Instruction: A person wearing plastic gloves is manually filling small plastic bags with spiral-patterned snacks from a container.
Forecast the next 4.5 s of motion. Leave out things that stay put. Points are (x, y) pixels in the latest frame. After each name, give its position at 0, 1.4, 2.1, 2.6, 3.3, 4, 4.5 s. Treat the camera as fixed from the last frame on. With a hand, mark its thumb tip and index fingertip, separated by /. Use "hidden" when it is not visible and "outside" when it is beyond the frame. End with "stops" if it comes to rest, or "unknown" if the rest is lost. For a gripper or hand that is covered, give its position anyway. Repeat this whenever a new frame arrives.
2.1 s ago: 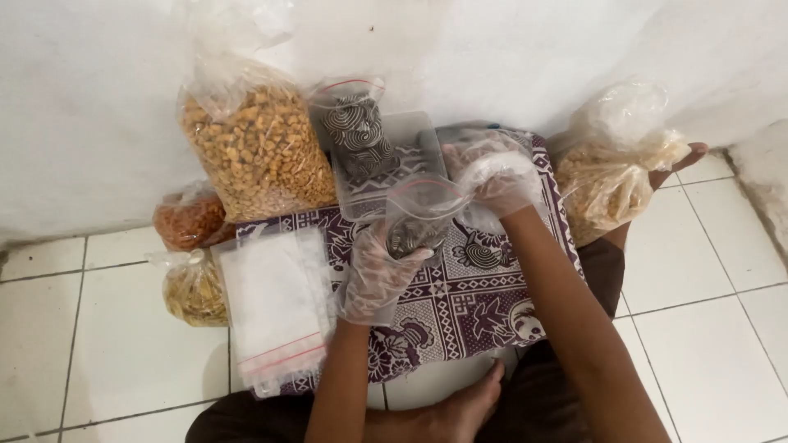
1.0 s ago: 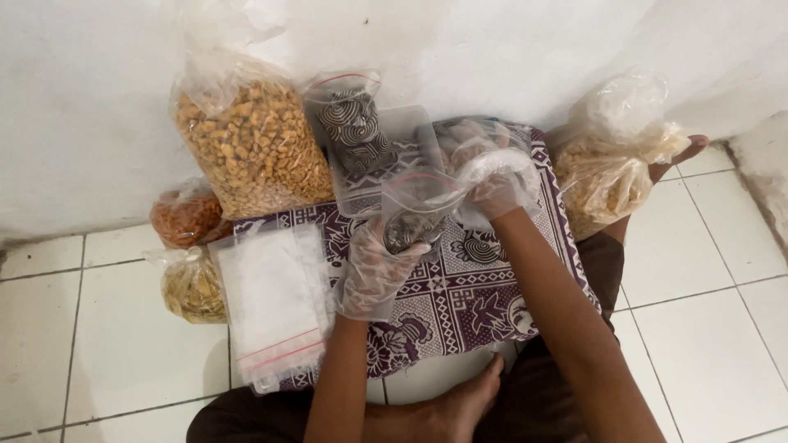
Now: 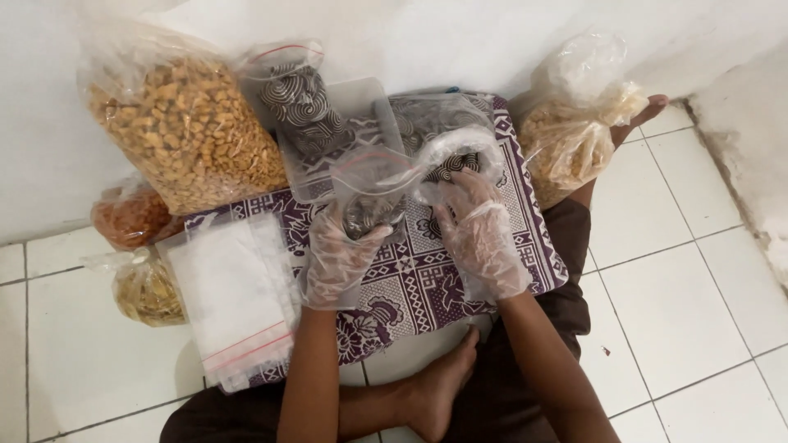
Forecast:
small clear zip bag of spiral snacks: (372, 193) (379, 201) (389, 218) (386, 208) (393, 189) (395, 195) (410, 224)
black-and-white spiral snack pieces: hidden (459, 193) (396, 204) (389, 196) hidden hidden hidden
left hand: (392, 218)/(357, 198) (385, 221)/(359, 202) (352, 222)/(374, 216) (386, 231)/(366, 203) (404, 223)/(372, 194) (402, 227)/(372, 210) (377, 232)/(370, 213)
right hand: (439, 208)/(446, 187) (442, 188)/(441, 188) (415, 190)/(424, 203) (418, 202)/(403, 177) (463, 182)/(453, 168) (454, 187)/(452, 178) (460, 186)/(463, 176)

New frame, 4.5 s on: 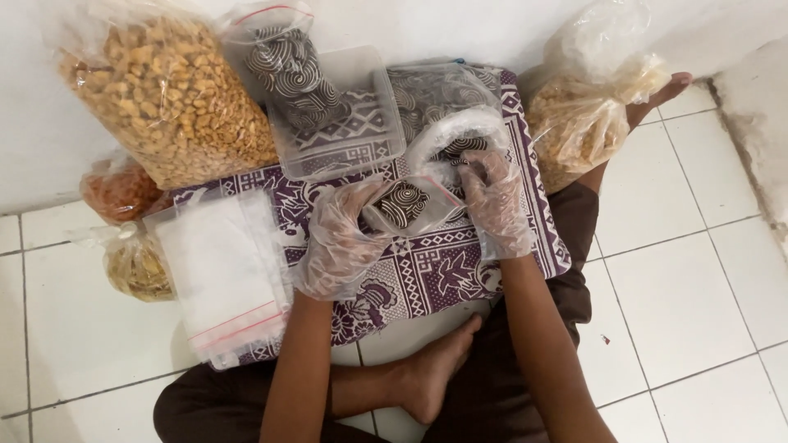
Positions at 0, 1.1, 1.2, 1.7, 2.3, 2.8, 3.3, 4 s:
small clear zip bag of spiral snacks: (406, 207) (408, 244) (407, 245) (410, 248) (408, 245) (409, 241) (408, 240) (402, 236)
black-and-white spiral snack pieces: hidden hidden hidden hidden hidden (479, 172) (480, 172) (468, 206)
left hand: (371, 214)/(366, 194) (401, 266)/(400, 203) (406, 251)/(399, 199) (406, 248)/(403, 198) (407, 251)/(400, 194) (408, 249)/(399, 192) (407, 260)/(401, 189) (412, 241)/(383, 192)
right hand: (462, 167)/(466, 157) (465, 164)/(467, 155) (466, 165)/(468, 156) (466, 165)/(469, 155) (466, 163)/(469, 154) (466, 165)/(468, 159) (465, 164)/(468, 155) (466, 207)/(472, 193)

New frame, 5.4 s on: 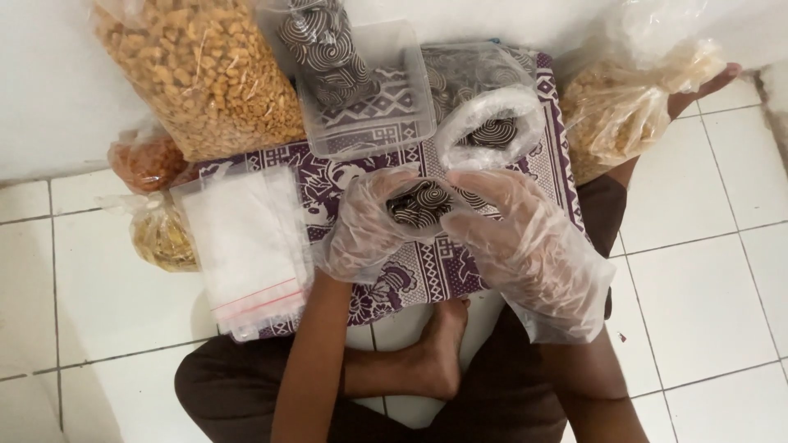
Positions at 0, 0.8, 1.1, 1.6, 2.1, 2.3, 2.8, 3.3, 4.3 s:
small clear zip bag of spiral snacks: (421, 207) (420, 189) (420, 184) (422, 184) (425, 183) (427, 180) (416, 180) (431, 213) (434, 213)
left hand: (431, 230)/(421, 178) (387, 200)/(397, 207) (372, 192)/(397, 204) (363, 188)/(396, 198) (363, 186)/(402, 198) (358, 181)/(407, 194) (399, 206)/(391, 187) (394, 206)/(393, 192) (414, 211)/(413, 175)
right hand: (474, 207)/(445, 203) (485, 166)/(483, 158) (494, 163)/(491, 143) (487, 159)/(493, 135) (495, 158)/(489, 134) (504, 156)/(484, 150) (493, 145)/(506, 149) (513, 205)/(496, 201) (487, 208)/(471, 200)

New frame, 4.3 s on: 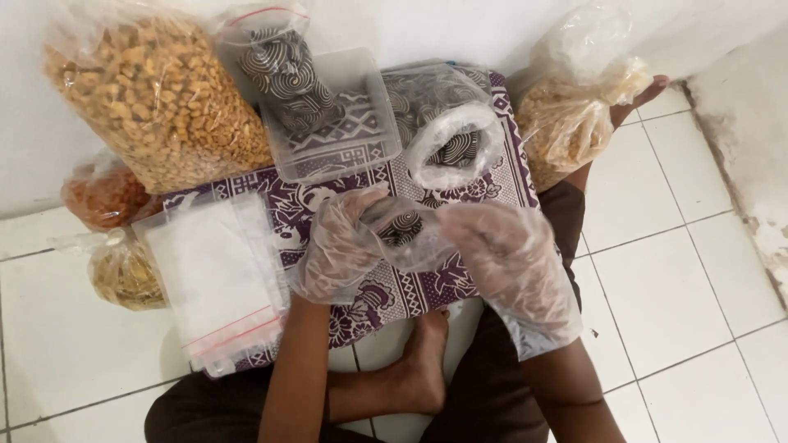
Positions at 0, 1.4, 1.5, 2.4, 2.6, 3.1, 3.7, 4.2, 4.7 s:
small clear zip bag of spiral snacks: (405, 230) (407, 225) (407, 224) (405, 217) (402, 218) (401, 219) (396, 221) (395, 222) (392, 214)
large plastic bag of spiral snacks with rolled rim: (446, 126) (445, 102) (444, 101) (447, 114) stops
black-and-white spiral snack pieces: hidden hidden hidden hidden hidden (464, 189) (419, 216) (404, 212) hidden
left hand: (385, 230)/(382, 195) (367, 217)/(376, 197) (378, 220)/(381, 196) (366, 211)/(378, 195) (352, 205)/(371, 201) (357, 204)/(379, 199) (359, 205)/(386, 197) (346, 206)/(371, 199) (343, 201)/(364, 200)
right hand: (451, 223)/(436, 217) (417, 112)/(441, 112) (419, 106)/(440, 113) (456, 144)/(437, 128) (455, 158)/(431, 145) (462, 197)/(463, 183) (426, 236)/(415, 216) (436, 250)/(408, 198) (444, 235)/(396, 213)

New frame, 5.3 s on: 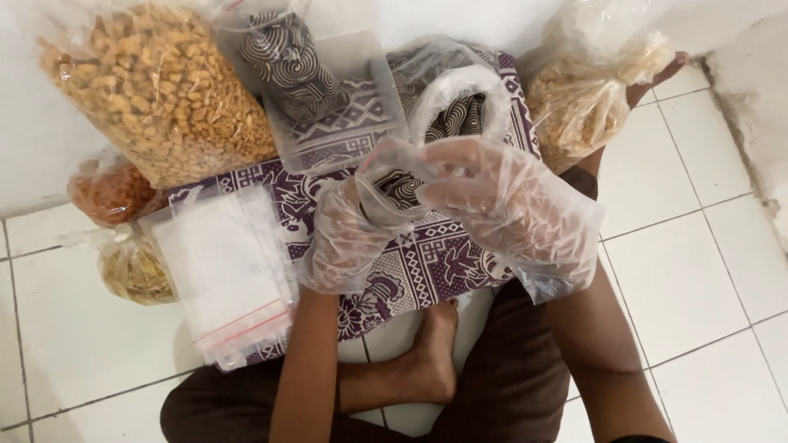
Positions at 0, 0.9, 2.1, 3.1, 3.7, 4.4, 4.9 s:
small clear zip bag of spiral snacks: (393, 183) (395, 175) (396, 171) (410, 182) (397, 191) (397, 202) (394, 187)
round black-and-white spiral snack: hidden (452, 197) (442, 183) hidden hidden hidden hidden
left hand: (363, 190)/(374, 178) (409, 213)/(375, 175) (412, 203)/(368, 177) (407, 211)/(396, 172) (405, 212)/(391, 170) (403, 216)/(400, 178) (385, 192)/(378, 187)
right hand: (452, 172)/(416, 172) (473, 169)/(467, 156) (427, 184)/(442, 176) (481, 87)/(494, 121) (445, 175)/(436, 122) (405, 201)/(382, 183) (450, 142)/(449, 131)

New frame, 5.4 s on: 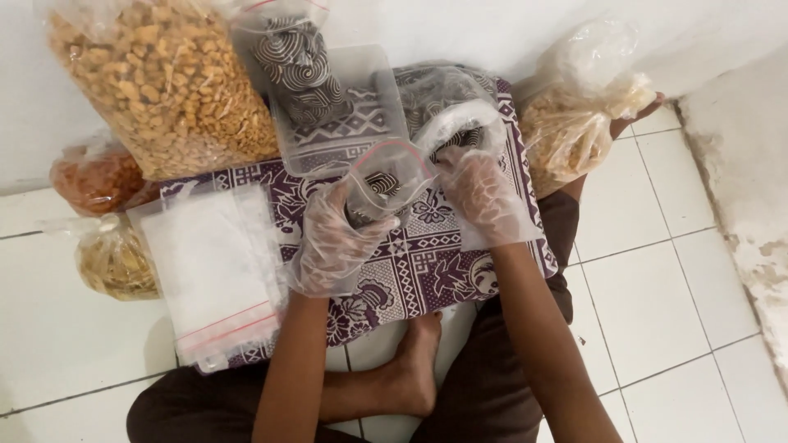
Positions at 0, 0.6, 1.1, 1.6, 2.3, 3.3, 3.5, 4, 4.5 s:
right hand: (446, 182)/(439, 170) (427, 182)/(425, 161) (452, 176)/(457, 152) (449, 178)/(444, 162) (427, 158)/(448, 141) (424, 145)/(438, 138) (426, 152)/(423, 120) (477, 107)/(429, 93) (487, 129)/(496, 136)

